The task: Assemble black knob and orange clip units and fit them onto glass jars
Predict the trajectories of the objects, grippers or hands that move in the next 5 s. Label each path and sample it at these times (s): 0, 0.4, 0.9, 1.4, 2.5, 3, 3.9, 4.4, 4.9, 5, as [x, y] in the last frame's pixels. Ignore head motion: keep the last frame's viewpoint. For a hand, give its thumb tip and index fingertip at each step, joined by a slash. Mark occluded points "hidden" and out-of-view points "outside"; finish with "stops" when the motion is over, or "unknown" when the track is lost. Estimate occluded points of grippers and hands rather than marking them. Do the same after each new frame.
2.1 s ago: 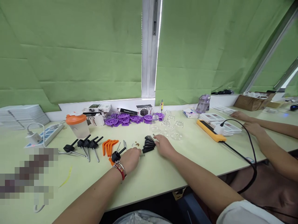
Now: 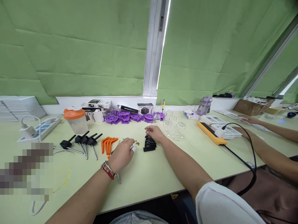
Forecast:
black knob with metal rod: [115, 154] [115, 154] [115, 154] [118, 154] [119, 158] [107, 147] [132, 131] [128, 134] [113, 139] [96, 133]
orange plastic clip: [110, 160] [110, 160] [110, 160] [110, 160] [114, 156] [102, 151] [102, 145] [105, 146] [101, 147] [100, 148]
left hand: [132, 147]/[136, 145] [128, 146]/[132, 144] [116, 157]/[112, 158] [118, 157]/[116, 157] [112, 162]/[121, 150] [106, 152]/[106, 145] [97, 145]/[99, 143] [98, 140]/[101, 141] [114, 142]/[115, 135] [99, 136]/[96, 135]
right hand: [147, 132]/[144, 130] [150, 130]/[148, 127] [155, 136]/[155, 136] [135, 147]/[133, 145] [130, 138]/[129, 140] [123, 145]/[124, 148] [134, 134]/[135, 138] [132, 137]/[133, 141] [125, 142]/[123, 145] [126, 142]/[123, 142]

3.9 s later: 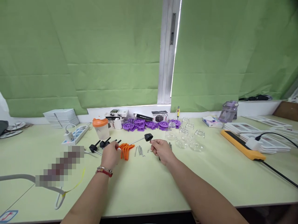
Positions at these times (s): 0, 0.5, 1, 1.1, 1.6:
black knob with metal rod: [148, 138] [145, 140] [132, 145] [117, 138] [99, 146]
left hand: [118, 149]/[120, 148] [119, 145]/[121, 146] [133, 147]/[133, 141] [120, 142]/[118, 140] [105, 145]/[97, 148]
right hand: [150, 141]/[151, 144] [149, 143]/[149, 148] [143, 148]/[140, 151] [143, 148]/[141, 148] [146, 146]/[144, 147]

